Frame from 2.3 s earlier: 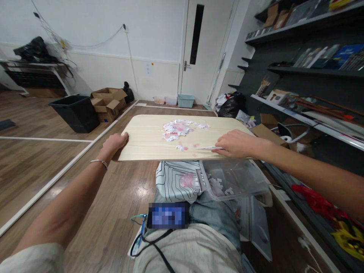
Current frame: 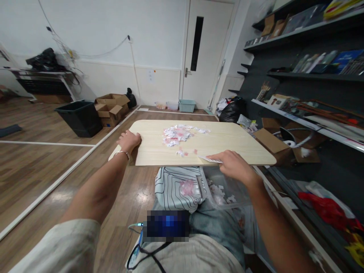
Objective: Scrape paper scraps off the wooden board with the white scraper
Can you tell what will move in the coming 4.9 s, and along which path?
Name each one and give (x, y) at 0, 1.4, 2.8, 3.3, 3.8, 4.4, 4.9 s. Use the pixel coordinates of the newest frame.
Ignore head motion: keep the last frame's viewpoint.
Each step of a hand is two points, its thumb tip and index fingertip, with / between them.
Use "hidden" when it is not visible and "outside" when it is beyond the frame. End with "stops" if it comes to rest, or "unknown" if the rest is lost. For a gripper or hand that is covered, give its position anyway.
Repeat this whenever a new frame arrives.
white slotted plastic scraper: (213, 160) (208, 166) (209, 142) (203, 149) (198, 158) (197, 164) (198, 166)
right hand: (223, 164)/(205, 157) (218, 170)/(199, 165) (212, 145)/(207, 145) (206, 153)/(200, 153) (202, 159)/(199, 159) (203, 165)/(198, 165) (205, 169)/(197, 168)

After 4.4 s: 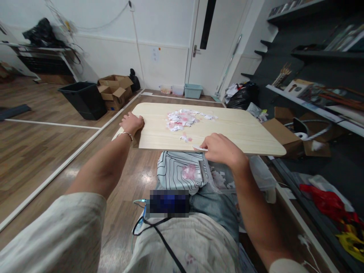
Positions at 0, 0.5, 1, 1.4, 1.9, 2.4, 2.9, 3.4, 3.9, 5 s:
white slotted plastic scraper: (202, 149) (203, 152) (207, 146) (215, 141) (213, 139) (213, 138) (213, 135) stops
right hand: (208, 151)/(203, 151) (210, 155)/(202, 154) (206, 147)/(211, 151) (212, 141)/(210, 139) (206, 142)/(205, 137) (212, 138)/(212, 137) (210, 135)/(212, 131) (211, 132)/(213, 127) (209, 135)/(211, 131) (209, 137)/(212, 134)

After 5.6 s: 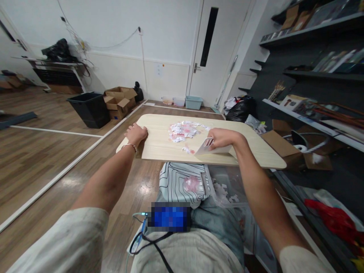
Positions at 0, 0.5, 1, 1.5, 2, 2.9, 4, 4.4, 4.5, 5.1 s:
white slotted plastic scraper: (213, 147) (210, 153) (207, 152) (212, 147) (213, 153) (205, 156) (210, 150) (211, 147) (212, 146) (215, 149)
right hand: (212, 150)/(214, 148) (212, 155)/(212, 156) (208, 152)/(208, 153) (214, 149)/(214, 151) (218, 154)/(220, 157) (207, 155)/(207, 158) (214, 153)/(214, 155) (211, 148)/(210, 150) (210, 147)/(210, 148) (215, 149)/(212, 148)

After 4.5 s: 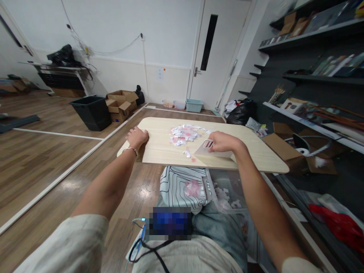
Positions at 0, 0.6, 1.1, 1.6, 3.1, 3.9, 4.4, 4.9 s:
white slotted plastic scraper: (213, 150) (216, 153) (229, 155) (226, 157) (227, 162) (224, 166) (224, 164) (221, 166)
right hand: (211, 151)/(211, 152) (216, 152)/(213, 152) (222, 154)/(225, 149) (217, 157)/(218, 150) (219, 159)/(217, 157) (216, 165)/(215, 161) (215, 162)/(214, 159) (214, 166)/(213, 161)

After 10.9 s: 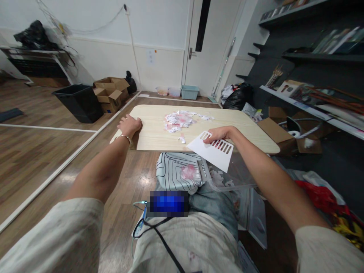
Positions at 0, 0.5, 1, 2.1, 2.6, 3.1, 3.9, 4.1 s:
white slotted plastic scraper: (213, 149) (211, 150) (213, 150) (211, 140) (212, 137) (211, 138) (209, 140) (207, 139)
right hand: (200, 146)/(205, 145) (197, 147)/(205, 145) (198, 145)/(205, 145) (207, 125)/(215, 132) (212, 122)/(216, 129) unknown

